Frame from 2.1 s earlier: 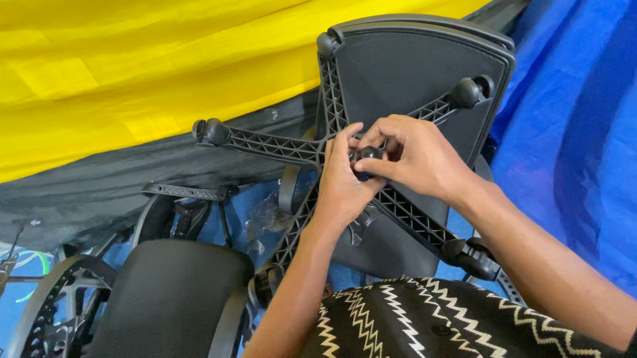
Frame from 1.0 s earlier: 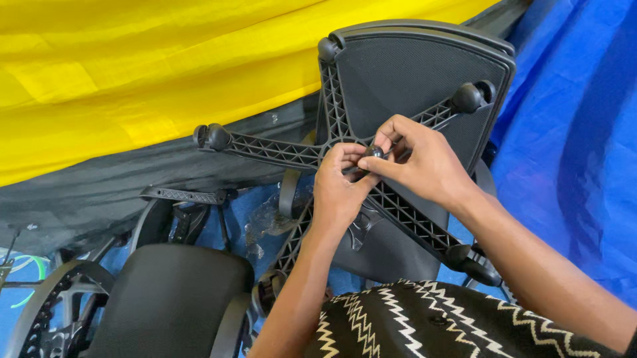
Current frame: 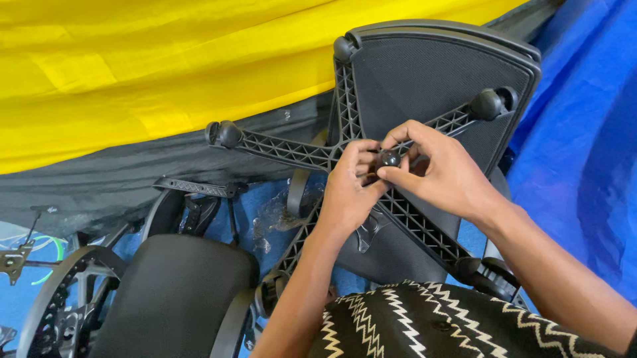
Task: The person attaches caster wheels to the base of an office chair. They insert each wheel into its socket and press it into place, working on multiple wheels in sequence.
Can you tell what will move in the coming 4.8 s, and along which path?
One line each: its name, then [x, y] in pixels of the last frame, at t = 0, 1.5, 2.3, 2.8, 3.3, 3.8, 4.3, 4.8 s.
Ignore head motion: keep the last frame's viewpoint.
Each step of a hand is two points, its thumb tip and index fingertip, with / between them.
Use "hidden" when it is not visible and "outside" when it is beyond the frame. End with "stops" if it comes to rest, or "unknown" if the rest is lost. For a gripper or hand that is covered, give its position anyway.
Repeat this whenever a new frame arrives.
black-handled screwdriver: [386, 164] [385, 167] [411, 156] [425, 152] [415, 156] [404, 158] [402, 159] [408, 158]
left hand: [391, 183]/[379, 149] [393, 183]/[372, 155] [406, 173]/[396, 142] [418, 181]/[411, 143] [416, 176]/[404, 144] [410, 173]/[401, 151] [403, 178]/[397, 154] [410, 173]/[396, 144]
right hand: [384, 175]/[386, 150] [379, 177]/[390, 155] [404, 174]/[398, 149] [415, 153]/[442, 150] [405, 155]/[426, 154] [396, 166]/[411, 151] [409, 166]/[399, 145] [415, 167]/[403, 147]

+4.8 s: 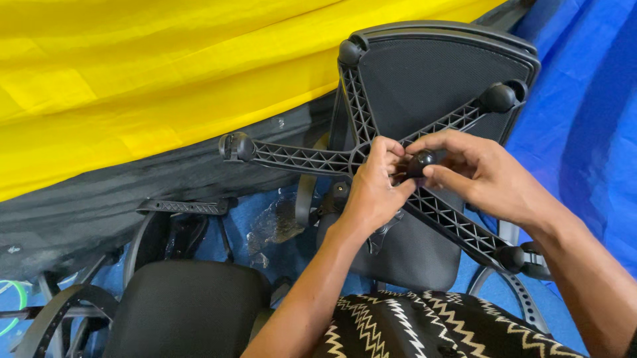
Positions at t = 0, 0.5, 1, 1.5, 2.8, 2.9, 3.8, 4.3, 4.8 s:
left hand: [419, 178]/[403, 149] [417, 184]/[410, 152] [419, 180]/[406, 158] [427, 185]/[415, 153] [424, 178]/[411, 155] [420, 180]/[408, 145] [421, 179]/[409, 141] [419, 176]/[418, 153] [428, 177]/[411, 153]
right hand: [428, 174]/[414, 153] [422, 175]/[404, 157] [409, 166]/[432, 150] [423, 169]/[441, 158] [409, 163]/[425, 153] [412, 160]/[430, 147] [434, 166]/[425, 145] [422, 169]/[412, 145] [413, 159]/[439, 147]

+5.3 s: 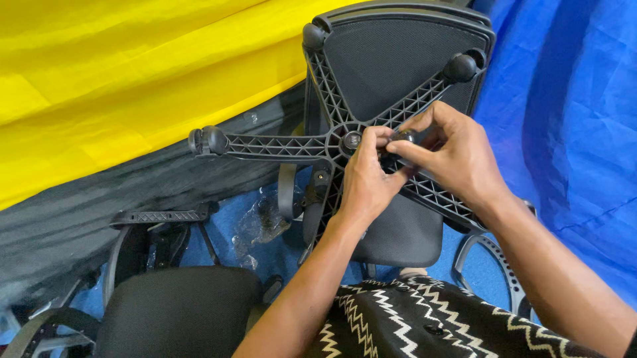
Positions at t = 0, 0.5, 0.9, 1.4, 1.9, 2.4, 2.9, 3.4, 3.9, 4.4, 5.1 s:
black-handled screwdriver: [399, 144] [403, 144] [398, 138] [398, 138] [399, 142] [396, 138] [400, 139] [403, 136] [406, 137] stops
left hand: [415, 167]/[388, 131] [406, 164]/[396, 135] [397, 154]/[385, 135] [403, 155]/[388, 129] [404, 160]/[392, 132] [398, 155]/[390, 127] [403, 157]/[393, 127] [404, 152]/[394, 127] [407, 152]/[395, 128] [410, 152]/[393, 125] [405, 151]/[390, 123]
right hand: [396, 145]/[412, 135] [413, 145]/[405, 128] [396, 147]/[388, 122] [387, 133]/[416, 125] [395, 146]/[408, 130] [404, 140]/[398, 119] [406, 143]/[399, 124] [414, 140]/[405, 119] [417, 141]/[407, 120] [411, 143]/[408, 118] [414, 146]/[403, 123]

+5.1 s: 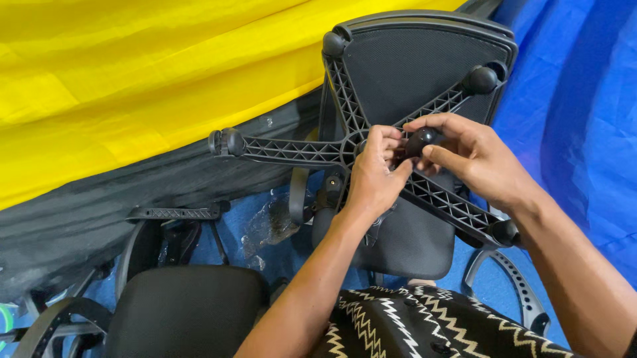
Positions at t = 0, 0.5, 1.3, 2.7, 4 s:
black-handled screwdriver: [419, 143] [411, 150] [413, 145] [421, 145] [416, 128]
right hand: [425, 155]/[414, 133] [417, 161]/[403, 137] [418, 145]/[413, 126] [422, 151]/[429, 123] [422, 125]/[434, 109]

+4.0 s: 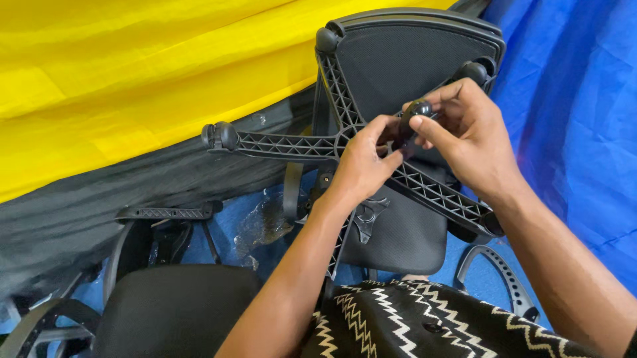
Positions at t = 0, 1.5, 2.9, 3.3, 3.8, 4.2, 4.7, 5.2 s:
black-handled screwdriver: [410, 123] [342, 174] [329, 191] [331, 183] [333, 180] [331, 189] stops
left hand: [404, 152]/[405, 123] [341, 212]/[344, 193] [337, 219]/[335, 193] [333, 204]/[332, 179] [337, 204]/[332, 173] [325, 192]/[327, 171] [329, 192]/[331, 174] [334, 190]/[334, 179]
right hand: [416, 120]/[428, 105] [348, 166]/[335, 146] [328, 193]/[320, 173] [325, 186]/[325, 170] [328, 176]/[321, 168] [331, 176]/[314, 170] [335, 180]/[317, 164] [331, 179]/[324, 166]

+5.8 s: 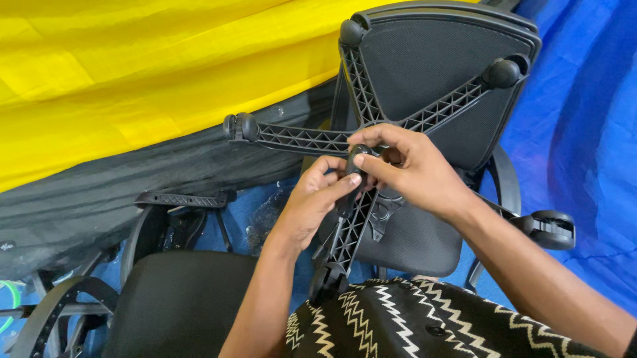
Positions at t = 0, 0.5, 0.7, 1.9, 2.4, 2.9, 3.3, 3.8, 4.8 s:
left hand: [356, 178]/[357, 167] [358, 185]/[356, 165] [352, 188]/[356, 173] [361, 198]/[355, 182] [354, 193]/[352, 179] [353, 191]/[354, 181] [352, 194]/[342, 178] [348, 189]/[342, 175] [363, 199]/[354, 175]
right hand: [358, 161]/[350, 146] [351, 164]/[347, 156] [356, 170]/[347, 158] [349, 171]/[352, 158] [353, 166]/[346, 154] [352, 169]/[342, 149] [362, 165]/[342, 150] [359, 168]/[343, 149] [349, 164]/[366, 150]

